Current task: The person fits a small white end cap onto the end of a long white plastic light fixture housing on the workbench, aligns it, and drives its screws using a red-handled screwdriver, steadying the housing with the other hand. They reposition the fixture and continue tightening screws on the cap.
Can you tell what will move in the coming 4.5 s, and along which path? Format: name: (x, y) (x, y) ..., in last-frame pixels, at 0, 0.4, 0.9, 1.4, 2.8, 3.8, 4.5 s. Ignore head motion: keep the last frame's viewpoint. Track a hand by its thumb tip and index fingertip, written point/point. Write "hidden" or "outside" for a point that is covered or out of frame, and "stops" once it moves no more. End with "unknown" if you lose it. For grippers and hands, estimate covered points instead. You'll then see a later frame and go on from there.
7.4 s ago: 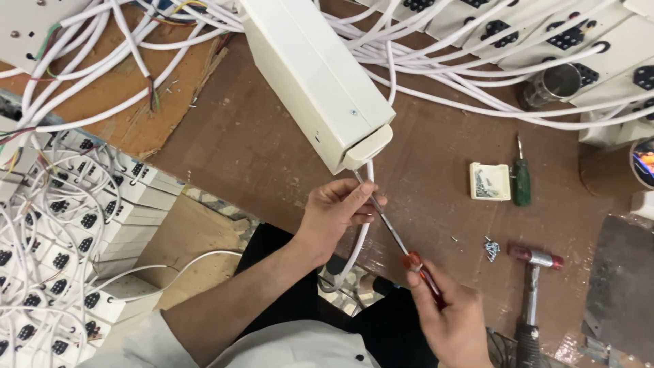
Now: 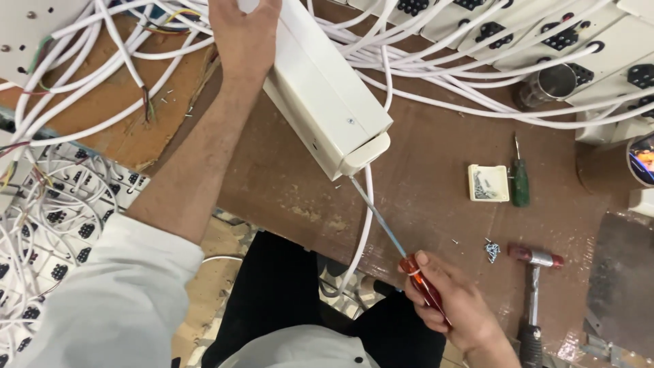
long white fixture housing with end cap: (317, 90) (312, 85) (315, 81) (315, 84) (314, 85) (290, 65) (294, 65)
red-handled screwdriver: (401, 251) (398, 246) (449, 233) (451, 222) (453, 226) (459, 225) (449, 228)
left hand: outside outside outside outside outside (366, 153)/(371, 103) (365, 153)/(369, 117)
right hand: (422, 261)/(406, 272) (416, 263)/(418, 251) (465, 262)/(474, 246) (459, 248)/(475, 232) (463, 253)/(472, 241) (471, 259)/(480, 238) (482, 251)/(482, 244)

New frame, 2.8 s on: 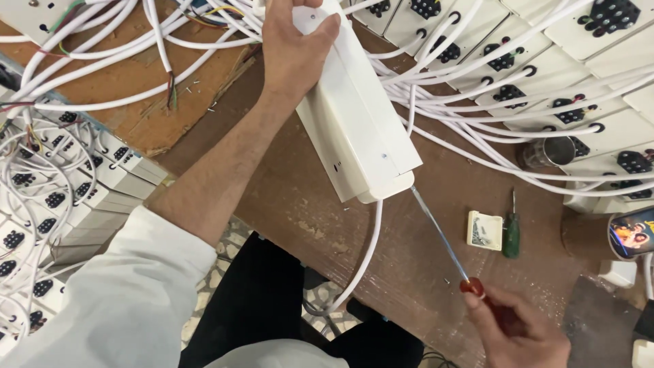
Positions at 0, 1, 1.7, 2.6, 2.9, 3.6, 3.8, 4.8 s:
long white fixture housing with end cap: (349, 110) (338, 90) (343, 92) (340, 89) (340, 90) (347, 89) (348, 88) (341, 88)
left hand: (334, 22)/(313, 7) (395, 187)/(410, 141) (394, 187)/(407, 154) (394, 185)/(407, 154) (395, 186)/(406, 154) (397, 195)/(416, 146) (391, 200)/(420, 141) (395, 183)/(412, 149)
right hand: (467, 297)/(475, 286) (469, 302)/(480, 283) (482, 297)/(481, 289) (479, 294)/(476, 280) (474, 297)/(481, 280) (470, 298)/(475, 285) (485, 298)/(483, 302) (482, 300)/(476, 293)

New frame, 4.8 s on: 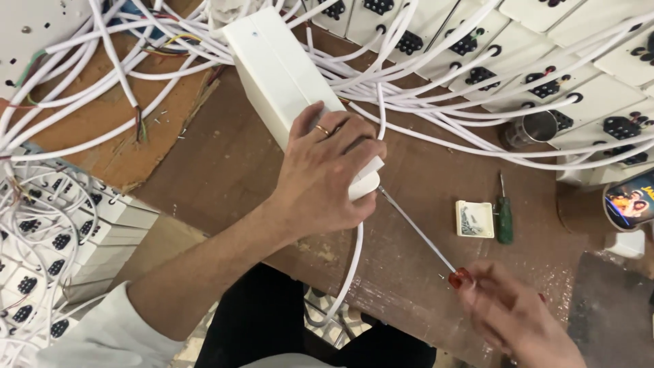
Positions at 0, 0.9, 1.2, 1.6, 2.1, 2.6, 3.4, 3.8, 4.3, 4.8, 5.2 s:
long white fixture housing with end cap: (295, 102) (319, 94) (337, 112) (326, 109) (347, 103) (342, 102) (319, 99) (314, 91) (319, 99) (327, 98) (333, 103)
red-handled screwdriver: (447, 263) (442, 271) (424, 274) (412, 268) (424, 264) (428, 261) (431, 252) (439, 254) (440, 257) (448, 255) (447, 253)
left hand: (365, 192)/(376, 157) (356, 175)/(360, 142) (342, 139)/(346, 92) (330, 73)/(325, 58) (379, 147)/(387, 131) (393, 161)/(400, 145) (384, 174)/(391, 142) (381, 179)/(390, 149) (384, 183)/(394, 154) (389, 181)/(402, 156) (388, 183)/(406, 155)
right hand: (473, 298)/(469, 289) (457, 308)/(458, 289) (439, 309)/(441, 290) (425, 300)/(426, 284) (439, 306)/(445, 280) (443, 300)/(449, 274) (453, 280)/(442, 277) (447, 280)/(460, 262) (450, 279)/(449, 266) (458, 279)/(463, 261) (454, 280)/(462, 263)

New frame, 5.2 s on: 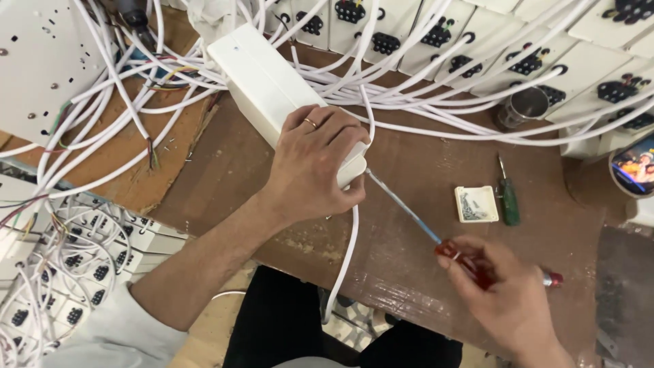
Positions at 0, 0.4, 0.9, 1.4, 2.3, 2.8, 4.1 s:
right hand: (442, 263)/(450, 246) (457, 256)/(459, 243) (435, 263)/(453, 239) (457, 248)/(453, 261) (460, 248)/(443, 254) (443, 269)/(456, 245) (430, 272)/(442, 248)

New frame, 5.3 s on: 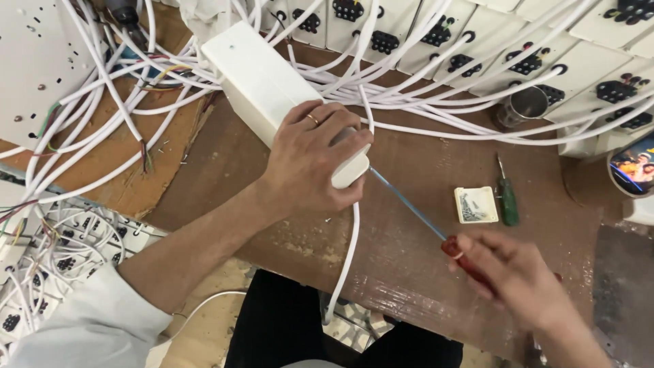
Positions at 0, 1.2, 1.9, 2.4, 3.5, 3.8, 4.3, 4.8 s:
long white fixture housing with end cap: (281, 102) (277, 102) (280, 104) (280, 102) (291, 120) (293, 118) (293, 124) (288, 126)
red-handled screwdriver: (438, 233) (430, 233) (432, 234) (433, 225) (433, 230) (410, 263) (392, 262) (387, 252)
left hand: (355, 174)/(364, 138) (350, 172)/(360, 140) (352, 168)/(358, 140) (350, 169)/(356, 137) (349, 140)/(341, 94) (285, 65)/(248, 33) (286, 64)/(254, 37) (282, 61)/(252, 48)
right hand: (465, 240)/(458, 237) (438, 259)/(456, 237) (440, 260)/(455, 240) (453, 240)/(447, 235) (449, 263)/(446, 244) (425, 290)/(436, 268) (399, 289)/(410, 266) (399, 274)/(406, 257)

